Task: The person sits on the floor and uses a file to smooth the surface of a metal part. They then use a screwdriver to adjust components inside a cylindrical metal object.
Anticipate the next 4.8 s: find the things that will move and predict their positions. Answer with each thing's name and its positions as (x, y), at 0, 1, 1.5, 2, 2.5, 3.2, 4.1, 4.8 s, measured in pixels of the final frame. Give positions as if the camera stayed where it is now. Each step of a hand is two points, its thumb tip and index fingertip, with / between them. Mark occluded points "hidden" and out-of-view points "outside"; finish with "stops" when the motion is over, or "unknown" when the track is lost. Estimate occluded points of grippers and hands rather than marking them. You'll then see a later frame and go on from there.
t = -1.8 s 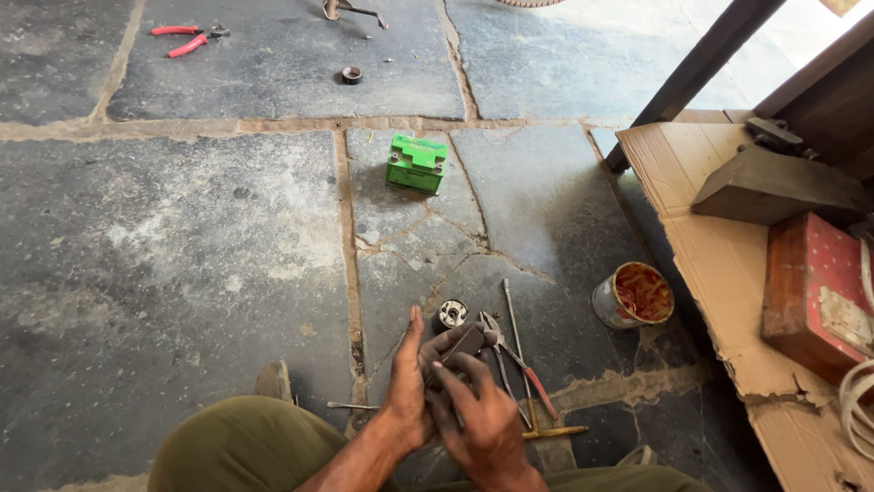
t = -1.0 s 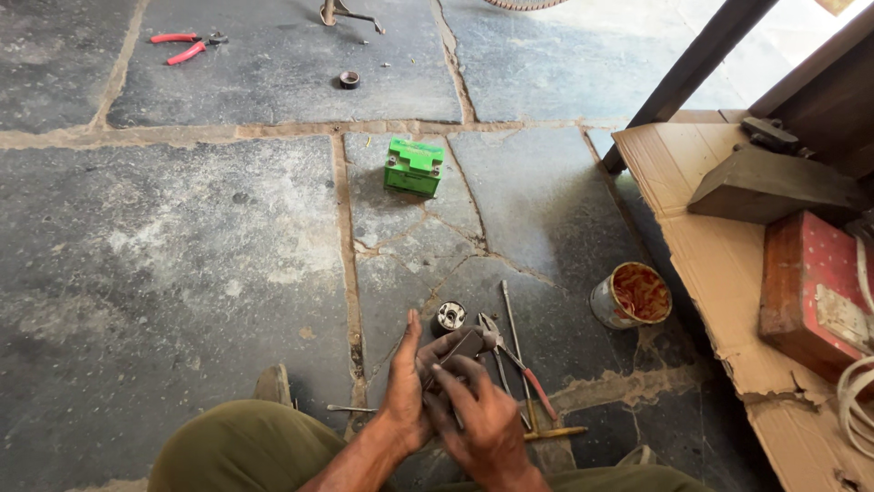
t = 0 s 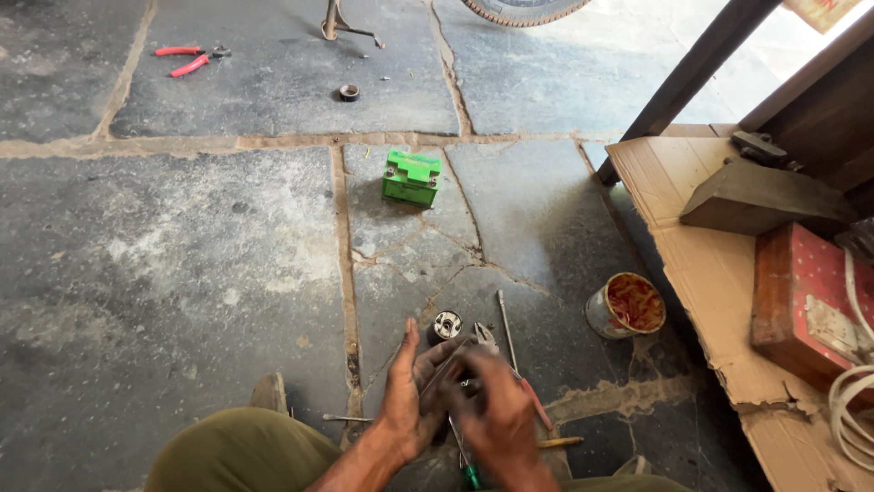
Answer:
flat dark metal file: (441, 374) (441, 373) (440, 377) (456, 358) (441, 370) stops
right hand: (446, 383)/(462, 350) (448, 383)/(465, 352) (446, 386)/(461, 354) (443, 391)/(452, 365) (451, 382)/(457, 356) (453, 389)/(448, 364) stops

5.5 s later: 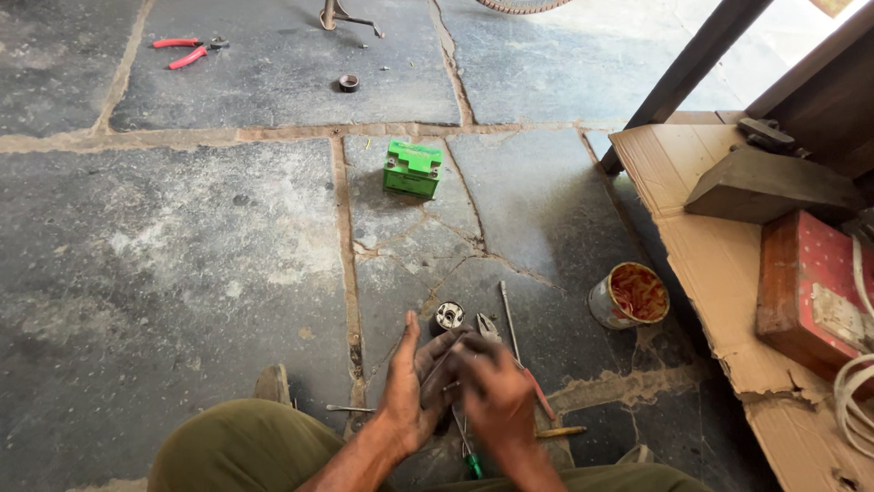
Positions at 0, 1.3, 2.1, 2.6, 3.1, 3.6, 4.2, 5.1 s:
flat dark metal file: (440, 370) (445, 355) (442, 355) (434, 371) (438, 372) (447, 355) (441, 375) (448, 354)
right hand: (453, 378)/(449, 356) (440, 387)/(436, 367) (442, 390)/(435, 371) (450, 379)/(445, 360) (450, 377)/(447, 358) (440, 392)/(434, 373) (454, 376)/(449, 356) (445, 383)/(437, 364)

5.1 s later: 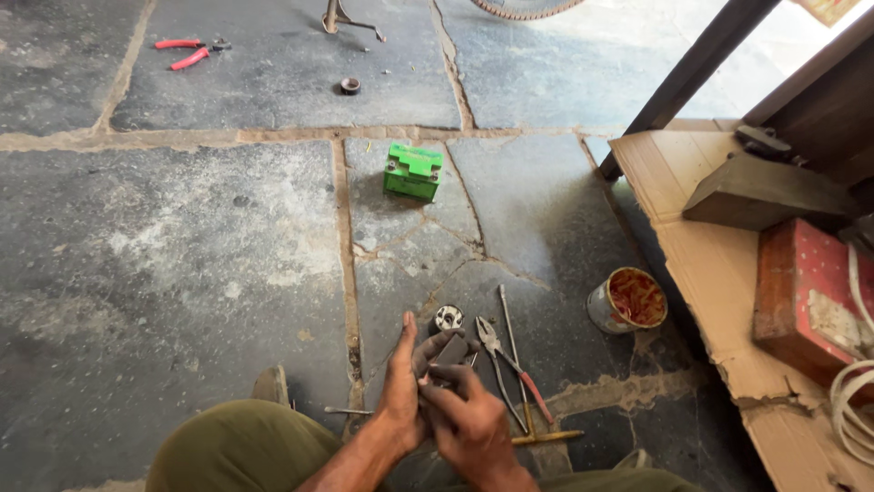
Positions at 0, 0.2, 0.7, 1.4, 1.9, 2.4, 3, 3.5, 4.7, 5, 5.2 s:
flat dark metal file: (448, 357) (440, 378) (444, 360) (436, 375) (447, 357) (448, 354) (438, 370) (446, 356) (448, 353) (445, 354) (440, 376)

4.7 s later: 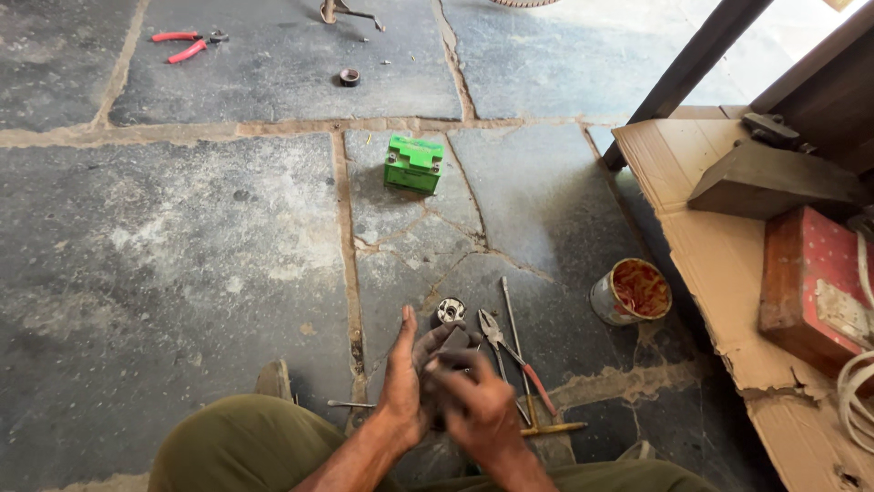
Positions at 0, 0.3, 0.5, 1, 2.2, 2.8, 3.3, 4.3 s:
flat dark metal file: (449, 347) (446, 348) (441, 370) (450, 349) (440, 364) (447, 359) (443, 350) (441, 359)
small copper plate: (425, 376) (424, 377) hidden hidden hidden hidden (434, 355) hidden
right hand: (443, 382)/(439, 362) (441, 381)/(434, 360) (453, 370)/(450, 350) (441, 380)/(436, 362) (453, 360)/(469, 330) (466, 355)/(476, 340) (466, 365)/(473, 337) (452, 366)/(455, 343)

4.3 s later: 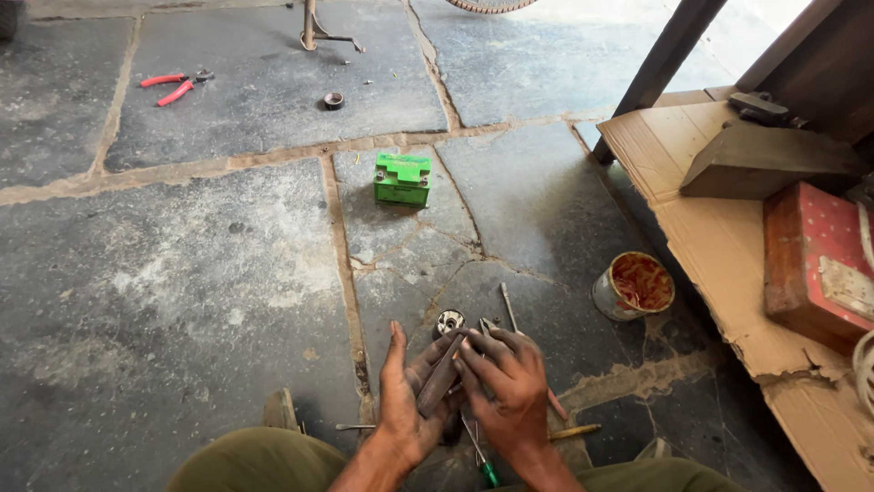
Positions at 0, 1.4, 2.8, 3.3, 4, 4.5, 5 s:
flat dark metal file: (441, 374) (440, 373) (440, 382) (444, 375) (440, 386) (458, 368) (443, 391)
small copper plate: hidden (459, 352) (451, 365) (451, 365) (451, 366) (446, 380) (459, 354)
left hand: (388, 329)/(457, 336) (382, 324)/(462, 329) (380, 329)/(462, 339) (383, 331)/(466, 341) (383, 334)/(468, 341) stops
right hand: (452, 381)/(452, 358) (450, 384)/(453, 360) (442, 391)/(447, 373) (444, 397)/(445, 377) (445, 392)/(448, 375) (445, 395)/(447, 374) (447, 388)/(447, 361)

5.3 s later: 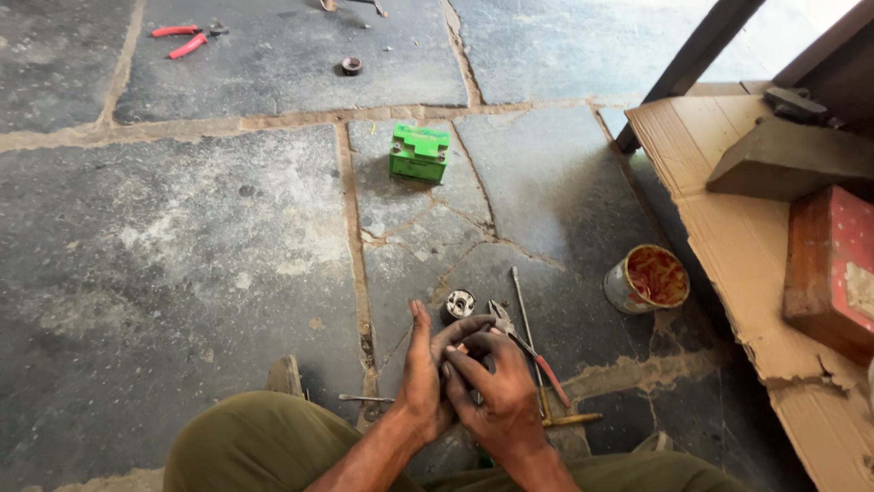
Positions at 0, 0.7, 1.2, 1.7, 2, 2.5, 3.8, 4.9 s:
flat dark metal file: (456, 366) (452, 373) (467, 350) (455, 368) (469, 347) (456, 372) (466, 354) (454, 355)
small copper plate: (457, 350) (475, 339) (455, 363) (463, 352) (450, 364) (483, 333) (451, 360) hidden
left hand: (406, 308)/(489, 324) (399, 309)/(488, 326) (398, 310)/(486, 325) (397, 311)/(484, 327) (396, 309)/(484, 324) (402, 311)/(487, 328) (398, 306)/(491, 324) (378, 303)/(472, 313)

